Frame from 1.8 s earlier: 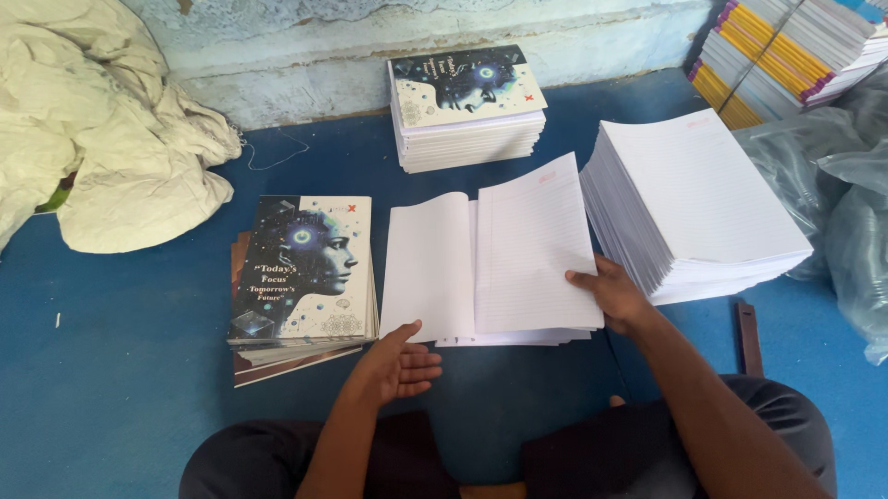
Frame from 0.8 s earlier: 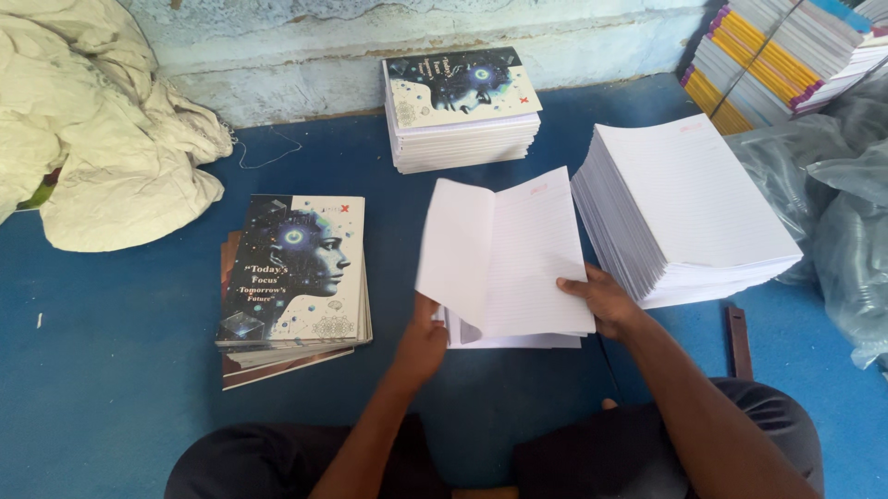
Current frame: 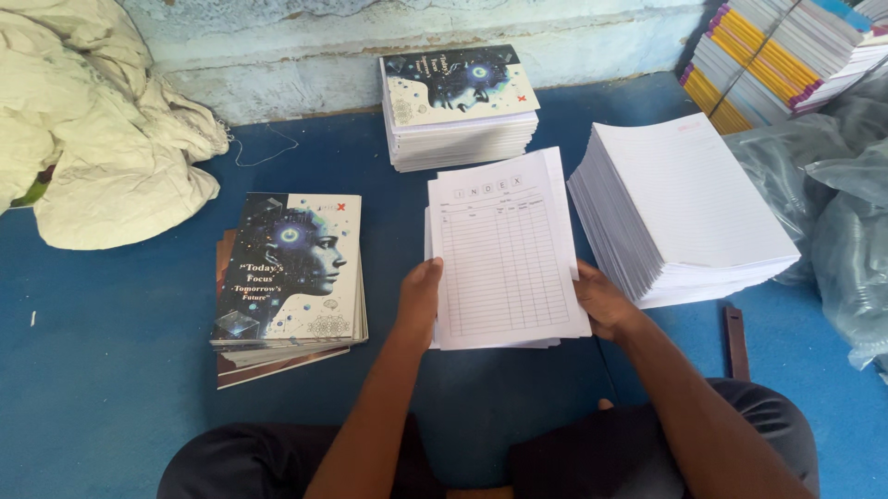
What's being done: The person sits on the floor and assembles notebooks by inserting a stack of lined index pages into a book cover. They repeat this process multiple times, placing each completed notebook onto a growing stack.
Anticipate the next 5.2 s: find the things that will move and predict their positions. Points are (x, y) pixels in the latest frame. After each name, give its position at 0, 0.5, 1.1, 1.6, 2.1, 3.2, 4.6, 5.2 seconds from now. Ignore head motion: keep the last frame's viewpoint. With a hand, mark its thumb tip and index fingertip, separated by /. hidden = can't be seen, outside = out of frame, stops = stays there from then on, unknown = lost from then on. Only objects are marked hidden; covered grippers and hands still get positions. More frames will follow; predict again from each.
bundle of lined pages: (516, 247) (508, 247) (504, 247) (505, 248) (499, 256) hidden hidden hidden
folded index sheet: (502, 252) (500, 251) (499, 250) (498, 252) (496, 258) (534, 234) (502, 262) (502, 261)
left hand: (438, 263)/(445, 263) (430, 261)/(449, 258) (430, 260)/(450, 259) (434, 259)/(452, 263) (456, 268)/(461, 264) (492, 257)/(500, 245) (343, 344)/(309, 283) (334, 345)/(329, 309)
right hand: (551, 273)/(548, 260) (547, 278)/(540, 259) (550, 276)/(538, 262) (546, 279)/(535, 264) (541, 278)/(528, 269) (565, 267)/(537, 257) (535, 280)/(533, 270) (534, 279)/(534, 267)

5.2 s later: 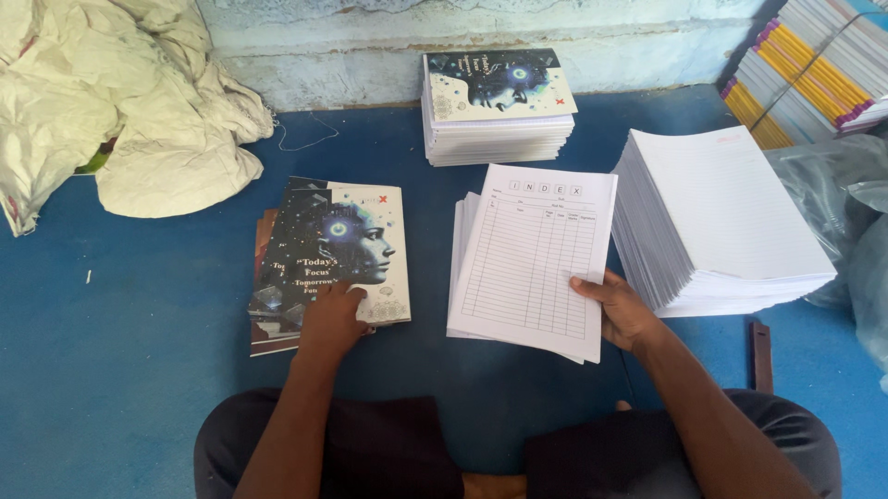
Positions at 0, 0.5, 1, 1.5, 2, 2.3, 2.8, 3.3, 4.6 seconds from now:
folded index sheet: (537, 261) (537, 264) (498, 259) (433, 249) (424, 247) (427, 254) (446, 252) hidden hidden
notebook cover with face artwork: (344, 254) (350, 256) (348, 244) (335, 232) (340, 238) (356, 233) (376, 238) (396, 249) (402, 254)
left hand: (365, 330)/(362, 295) (365, 291)/(359, 295) (366, 274)/(361, 278) (345, 264)/(345, 274) (329, 272)/(295, 275) (313, 270)/(307, 268) (321, 277)/(327, 256) (327, 265)/(345, 251) (332, 260)/(355, 255)
right hand: (569, 280)/(568, 269) (569, 282)/(567, 271) (524, 276)/(527, 264) (456, 263)/(456, 251) (443, 260)/(444, 247) (443, 260)/(443, 247) (453, 267)/(449, 251) (459, 276)/(455, 252) (463, 279)/(450, 260)

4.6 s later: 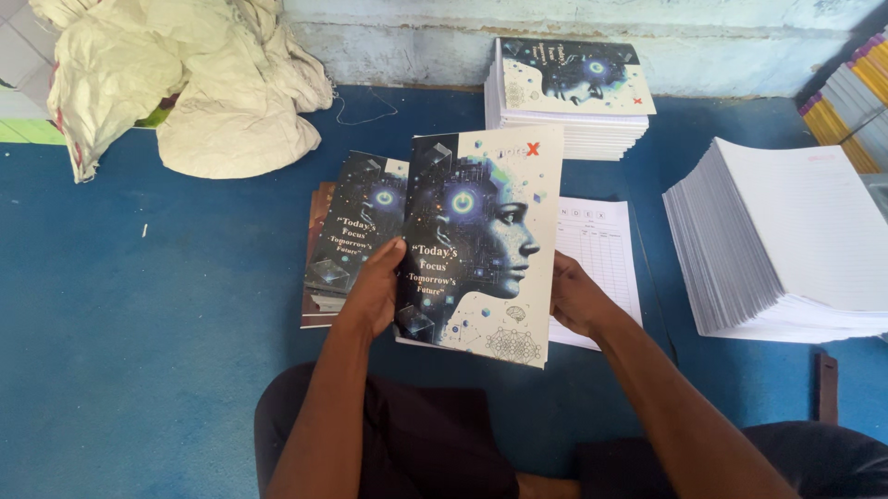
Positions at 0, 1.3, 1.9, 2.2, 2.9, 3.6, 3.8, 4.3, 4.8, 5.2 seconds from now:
notebook cover with face artwork: (477, 244) (477, 242) (489, 261) (495, 263) (591, 111) (585, 73) (582, 70) stops
left hand: (399, 242)/(419, 239) (422, 250)/(429, 247) (434, 256)/(440, 251) (430, 251)/(437, 248) (455, 256)/(443, 273) (458, 245)/(449, 262) (460, 245)/(450, 263) (461, 244)/(452, 262) (464, 249)/(457, 267) (466, 252)/(463, 273)
right hand: (526, 276)/(512, 255) (539, 250)/(532, 246) (542, 274)/(533, 266) (549, 274)/(540, 261) (609, 149)/(602, 142) (585, 99)/(584, 102) (578, 100)/(584, 103) (565, 101)/(563, 119) (574, 92)/(571, 128) (591, 149)/(592, 168)

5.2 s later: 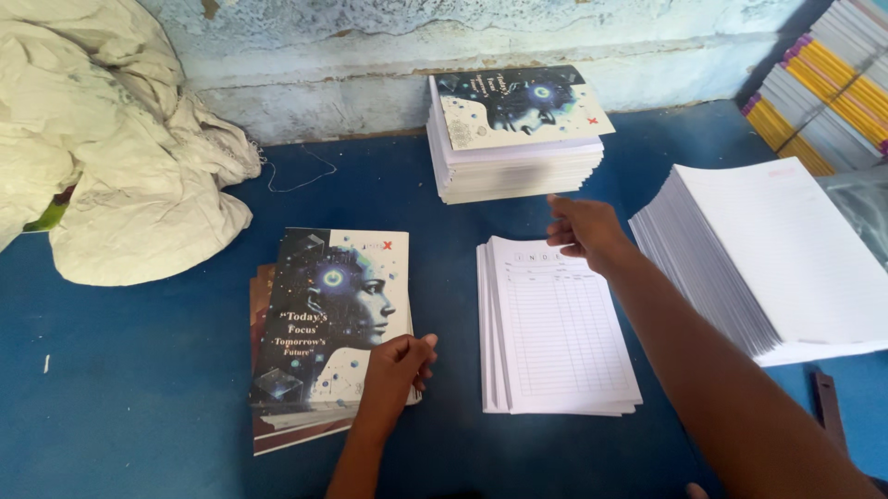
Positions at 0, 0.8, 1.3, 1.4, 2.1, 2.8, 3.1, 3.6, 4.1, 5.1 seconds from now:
bundle of lined pages: (788, 252) (788, 252) (788, 252) (788, 252) (788, 252) (767, 239) (775, 233) (772, 239) (739, 229) (560, 288)
left hand: (432, 338)/(432, 362) (446, 361)/(434, 390) (447, 378)/(428, 404) (448, 381)/(426, 407) (474, 398)/(462, 408) (533, 402)/(526, 411) (574, 396)/(569, 412) (582, 392)/(579, 405) (595, 363)/(597, 376) (578, 297)/(575, 283)
right hand: (550, 200)/(553, 217) (586, 331)/(585, 338) (623, 332)/(620, 330) (647, 321)/(641, 321) (854, 288)/(852, 280) (849, 314)/outside outside outside outside/(887, 255) (616, 402)/(606, 362)

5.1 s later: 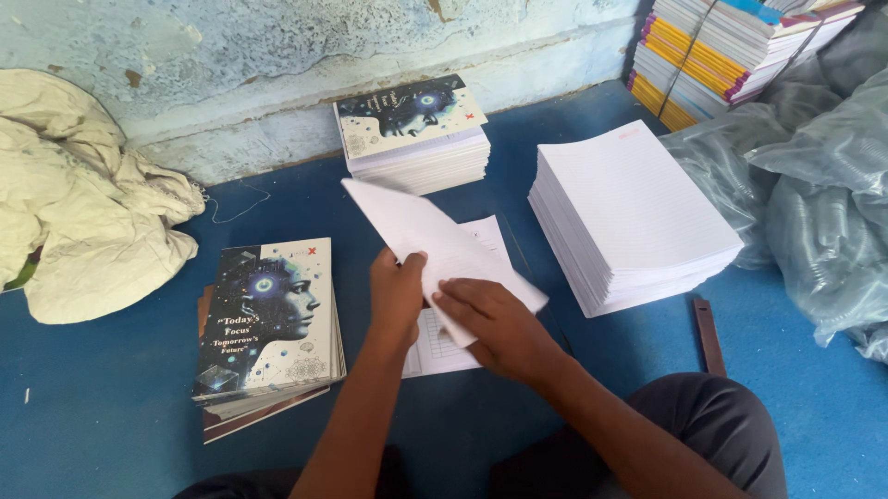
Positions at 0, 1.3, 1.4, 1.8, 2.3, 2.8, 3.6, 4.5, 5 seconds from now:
bundle of lined pages: (444, 256) (459, 257) (460, 256) (494, 238) (503, 236) (512, 230) (514, 225) (490, 263) (499, 240)
folded index sheet: (444, 326) (444, 326) (444, 326) (444, 326) (461, 317) (447, 308) (437, 307) (402, 280) (431, 306)
left hand: (424, 252)/(428, 243) (395, 261)/(408, 255) (396, 263)/(411, 259) (407, 295)/(425, 307) (474, 349)/(461, 328) (446, 372)/(442, 346) (417, 325)/(413, 348) (394, 327)/(405, 322) (373, 311)/(383, 309)
right hand: (458, 329)/(436, 295) (492, 280)/(494, 257) (493, 279)/(496, 255) (520, 257)/(525, 235) (531, 251)/(538, 237) (538, 249)/(553, 227) (540, 242)/(557, 226) (513, 275)/(524, 257) (498, 285)/(499, 266)

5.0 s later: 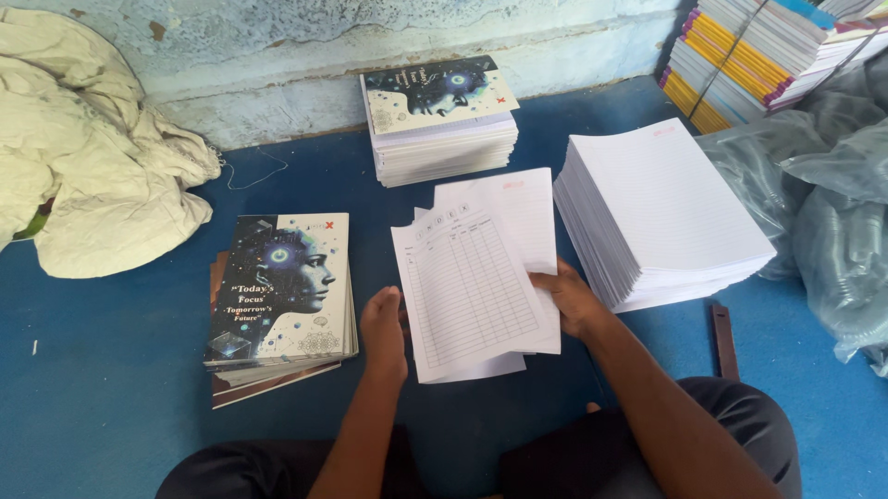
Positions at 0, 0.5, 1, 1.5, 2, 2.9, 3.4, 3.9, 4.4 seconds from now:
bundle of lined pages: (524, 229) (490, 223) hidden hidden hidden hidden hidden hidden hidden
folded index sheet: (466, 290) (480, 279) (472, 269) (471, 264) (469, 265) (469, 266) (463, 274) (467, 263) (483, 256)
left hand: (393, 291)/(402, 290) (407, 277)/(422, 274) (402, 267)/(419, 262) (400, 261)/(415, 254) (399, 258)/(413, 251) (410, 264)/(422, 261) (420, 276)/(427, 273) (435, 265)/(442, 263) (438, 266)/(446, 256)
right hand: (522, 274)/(522, 256) (516, 281)/(512, 251) (511, 281)/(503, 261) (511, 280)/(501, 260) (511, 283)/(500, 260) (507, 274)/(496, 258) (501, 285)/(490, 274) (512, 260)/(510, 253) (512, 281)/(498, 265)

